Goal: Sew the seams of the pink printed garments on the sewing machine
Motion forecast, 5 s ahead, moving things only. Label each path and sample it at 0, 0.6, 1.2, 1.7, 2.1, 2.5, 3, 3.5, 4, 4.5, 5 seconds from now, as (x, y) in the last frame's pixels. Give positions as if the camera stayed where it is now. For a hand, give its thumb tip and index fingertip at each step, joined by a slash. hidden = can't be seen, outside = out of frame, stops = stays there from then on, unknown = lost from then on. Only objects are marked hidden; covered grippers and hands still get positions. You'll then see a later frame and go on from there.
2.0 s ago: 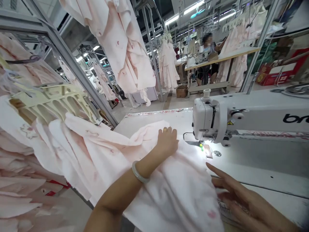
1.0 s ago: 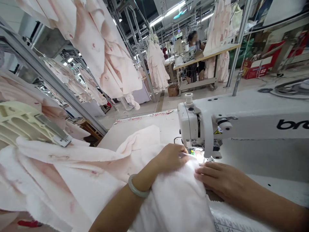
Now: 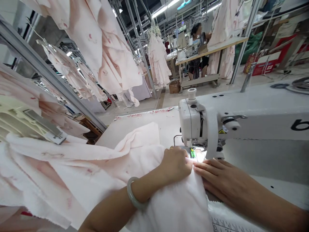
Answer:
pink printed garment: (139, 165) (138, 166) (138, 164) (137, 164) (136, 166) (135, 163) (137, 173) (137, 173) (137, 170) (137, 166) (136, 166)
left hand: (187, 162)/(185, 166) (189, 161)/(185, 162) (187, 154)/(187, 156) (186, 160)/(186, 154) (195, 187)/(200, 178) (190, 163)/(194, 162) (185, 207)/(194, 200) (196, 177)/(187, 171) (188, 184)/(196, 184) (194, 180)/(193, 177) (182, 162)/(185, 163)
right hand: (202, 178)/(192, 170) (203, 176)/(195, 175) (204, 173)/(192, 165) (206, 171)/(197, 167) (204, 177)/(199, 177) (205, 170)/(198, 167) (210, 222)/(202, 221) (205, 201)/(206, 209) (206, 185)/(202, 192) (209, 180)/(203, 188) (204, 171)/(197, 168)

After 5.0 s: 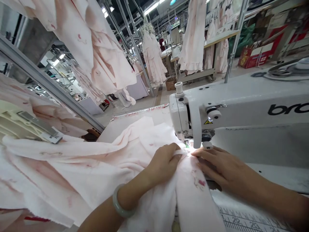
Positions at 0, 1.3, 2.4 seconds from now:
left hand: (177, 155)/(180, 156) (191, 158)/(190, 166) (195, 175)/(195, 166)
right hand: (197, 162)/(192, 160) (205, 181)/(198, 188) (201, 167)/(194, 167)

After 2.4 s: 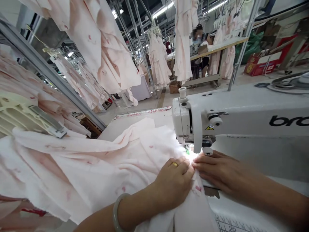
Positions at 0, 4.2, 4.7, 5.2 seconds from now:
pink printed garment: (135, 164) (129, 177) (126, 180) (125, 178)
left hand: (193, 180)/(193, 171) outside outside outside

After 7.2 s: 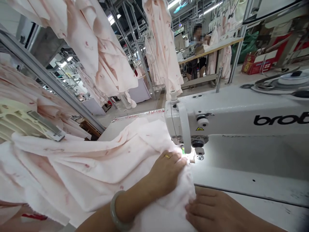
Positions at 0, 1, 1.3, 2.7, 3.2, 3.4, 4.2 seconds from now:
pink printed garment: (133, 162) (132, 163) (132, 160) (130, 155) stops
left hand: (176, 167)/(185, 162) (186, 183)/(189, 173) (184, 173)/(189, 164) (176, 178)/(177, 175) (184, 176)/(178, 172) (180, 177)/(182, 178) (181, 179)/(189, 177)

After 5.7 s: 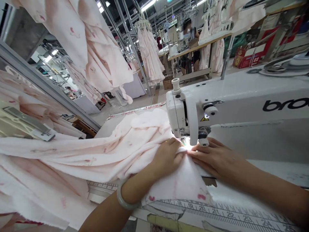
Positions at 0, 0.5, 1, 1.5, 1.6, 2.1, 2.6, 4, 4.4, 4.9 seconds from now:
left hand: (183, 152)/(183, 151) (182, 157)/(184, 157) (181, 159)/(186, 156) (180, 156)/(184, 154) (180, 156)/(184, 153) (172, 151)/(165, 164) (171, 170)/(179, 164) (186, 166)/(187, 151) (178, 166)/(184, 156) (189, 172)/(186, 173)
right hand: (194, 157)/(189, 159) (196, 156)/(187, 154) (198, 155)/(190, 157) (197, 165)/(189, 164) (197, 167)/(189, 166) (200, 188)/(188, 191) (205, 203)/(208, 208) (199, 203)/(185, 193) (199, 175)/(194, 179) (199, 182)/(201, 187)

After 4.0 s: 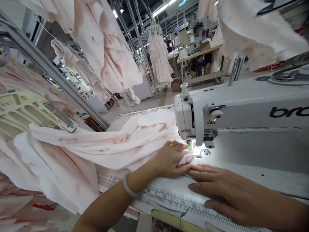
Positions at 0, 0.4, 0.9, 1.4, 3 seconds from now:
left hand: (191, 167)/(193, 153) (183, 167)/(190, 158) (194, 173)/(191, 174) (192, 164)/(195, 166) (188, 161)/(191, 158)
right hand: (203, 203)/(189, 192) (204, 177)/(199, 180) (204, 183)/(205, 189) (199, 178)/(201, 181) (201, 165)/(192, 160)

